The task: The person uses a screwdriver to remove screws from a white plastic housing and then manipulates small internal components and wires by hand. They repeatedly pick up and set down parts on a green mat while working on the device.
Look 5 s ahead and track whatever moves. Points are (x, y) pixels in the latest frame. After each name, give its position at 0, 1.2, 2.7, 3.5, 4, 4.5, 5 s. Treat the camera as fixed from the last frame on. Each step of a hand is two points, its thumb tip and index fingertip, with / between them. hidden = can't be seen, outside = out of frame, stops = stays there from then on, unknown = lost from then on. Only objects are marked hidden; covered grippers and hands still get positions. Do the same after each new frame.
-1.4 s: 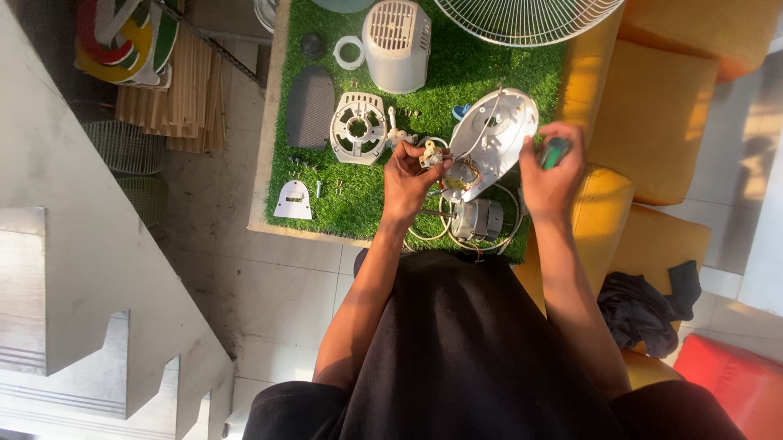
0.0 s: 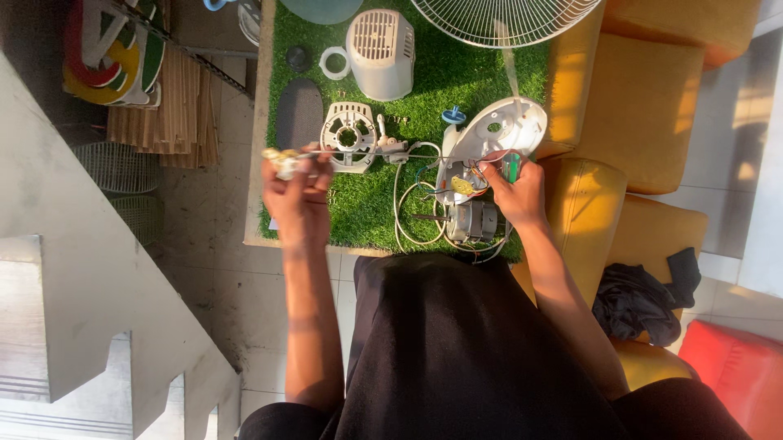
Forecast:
green-handled screwdriver: (511, 166) (526, 156) (557, 146) (532, 96) (411, 188) (418, 179) (426, 170)
white plastic fan base housing: (492, 144) (495, 149) (511, 142) (509, 134) (499, 129) stops
small cream plastic switch casing: (286, 163) (164, 259) (360, 208) stops
left hand: (306, 159)/(295, 157) (198, 260)/(160, 254) (372, 213)/(363, 196) (373, 218)/(356, 194) (387, 204)/(392, 177) (431, 192)/(425, 171) (437, 194)/(435, 157)
right hand: (483, 166)/(486, 164) (490, 154)/(493, 150) (522, 144)/(533, 159) (510, 108)/(522, 82) (390, 199)/(394, 165) (390, 195)/(388, 195) (417, 205)/(411, 202)

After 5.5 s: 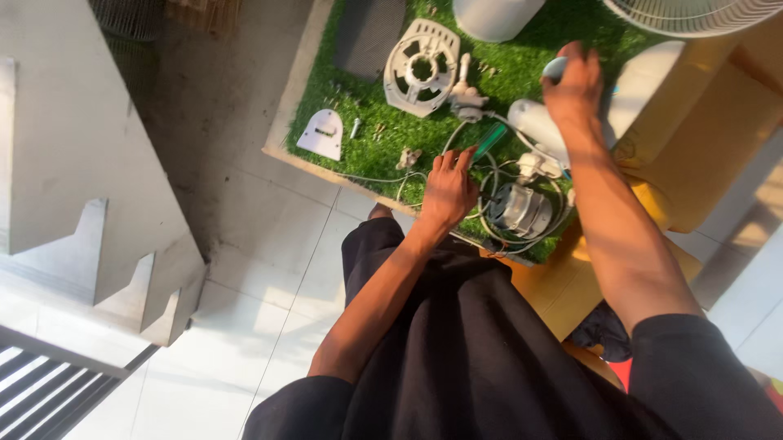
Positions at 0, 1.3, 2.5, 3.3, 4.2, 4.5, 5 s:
small cream plastic switch casing: (407, 159) (417, 161) (423, 170) (419, 163) (401, 145) (402, 139) (423, 148)
round blue-grey knob: (555, 68) (377, 142) stops
left hand: (467, 179)/(474, 142) (412, 170)/(410, 145) (412, 169)/(419, 157) (406, 161)/(417, 147) (401, 154)/(409, 136) (403, 142)/(408, 125) (417, 152)/(422, 131)
right hand: (545, 78)/(562, 53) (422, 173)/(427, 150) (427, 183)/(438, 176) (428, 179)/(439, 175) (438, 159)/(436, 153) (444, 157)/(449, 151) (447, 171)/(461, 164)

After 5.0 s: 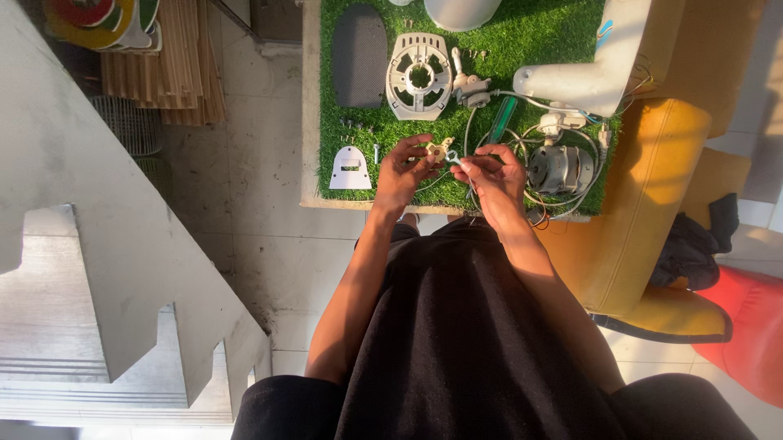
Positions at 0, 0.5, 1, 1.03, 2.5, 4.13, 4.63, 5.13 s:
small cream plastic switch casing: (437, 152) (444, 161) (444, 162) (443, 163) (465, 161) (439, 161) (413, 158) (415, 160)
white ring lever with pull cord: (453, 156) hidden hidden hidden (474, 176) hidden (431, 140) (431, 140)
left hand: (433, 157)/(430, 136) (437, 168)/(438, 151) (436, 171)/(438, 152) (436, 171)/(437, 152) (451, 173)/(448, 146) (443, 179)/(446, 155) (421, 179)/(429, 154) (422, 184)/(430, 159)
right hand: (468, 165)/(478, 153) (463, 173)/(471, 162) (457, 172)/(467, 164) (457, 172)/(468, 165) (482, 176)/(483, 168) outside unknown

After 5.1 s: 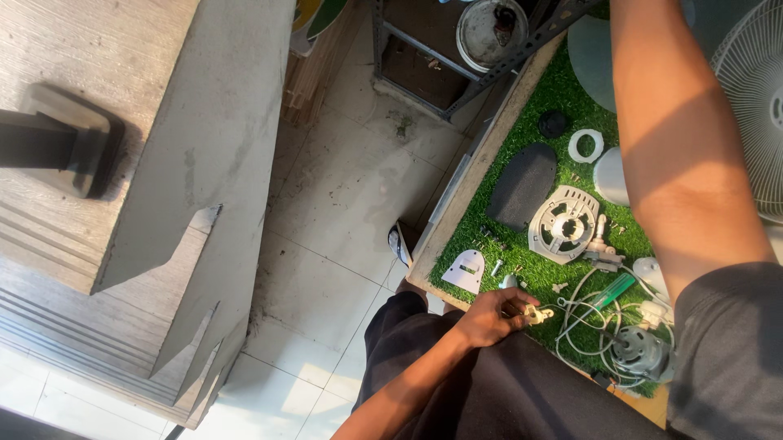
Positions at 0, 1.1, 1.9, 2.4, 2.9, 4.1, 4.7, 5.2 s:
small cream plastic switch casing: (536, 315) (540, 320) (522, 299) (512, 287) stops
small metal coil spring: hidden hidden hidden (582, 133) (627, 272) (645, 349) (576, 316) hidden
small white plastic piece: hidden hidden hidden (586, 122) (626, 260) (594, 305) (548, 129) hidden
left hand: (519, 325)/(538, 309) (525, 326)/(541, 311) (545, 286)/(569, 280) (541, 186)/(537, 134) (617, 279)/(629, 248) (586, 313)/(593, 287) (538, 134)/(545, 120) unknown

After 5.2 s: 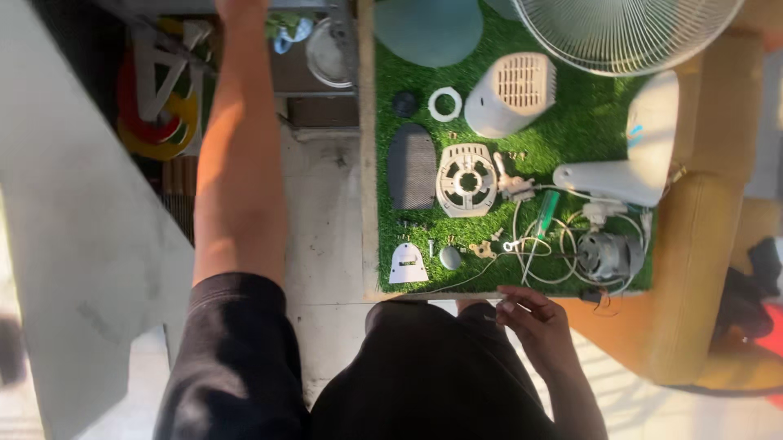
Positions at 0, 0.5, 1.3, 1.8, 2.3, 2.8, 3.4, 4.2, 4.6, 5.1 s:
small cream plastic switch casing: (482, 249) (482, 249) (482, 249) (492, 250) (639, 327) (683, 349) (688, 358) (682, 351) (689, 350) (707, 362)
small metal coil spring: hidden hidden (592, 289) (613, 295) (652, 310) (701, 358) hidden hidden hidden (688, 355)
right hand: (511, 306)/(505, 291) (552, 299)/(543, 292) (606, 296)/(596, 281) (627, 301)/(613, 287) (668, 317)/(656, 300) (699, 359)/(716, 360) (710, 384)/(722, 379) (697, 366)/(699, 353) (710, 369)/(720, 343) (708, 368)/(717, 356)

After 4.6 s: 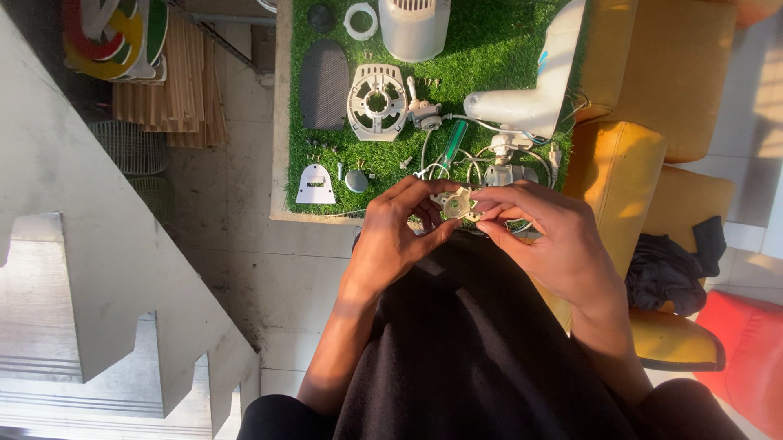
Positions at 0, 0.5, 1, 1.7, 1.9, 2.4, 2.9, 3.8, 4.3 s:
small cream plastic switch casing: (456, 204) (461, 208) (466, 213) (474, 218) (472, 220) (471, 226) (467, 228) (466, 218) (460, 218)
small metal coil spring: hidden (461, 213) (467, 216) (475, 221) (473, 222) (471, 227) (465, 228) (465, 216) hidden
left hand: (457, 227)/(458, 187) (467, 233)/(467, 187) (464, 233)/(467, 195) (468, 234)/(477, 196) (466, 236)/(479, 194) (470, 235)/(481, 192) (454, 234)/(461, 179) (451, 212)/(478, 193) (459, 216)/(476, 192)
right hand: (480, 227)/(477, 191) (482, 229)/(486, 213) (488, 232)/(490, 217) (498, 229)/(502, 215) (495, 231)/(498, 217) (495, 231)/(501, 215) (498, 232)/(502, 216) (487, 229)/(494, 214) (483, 237)/(484, 220)

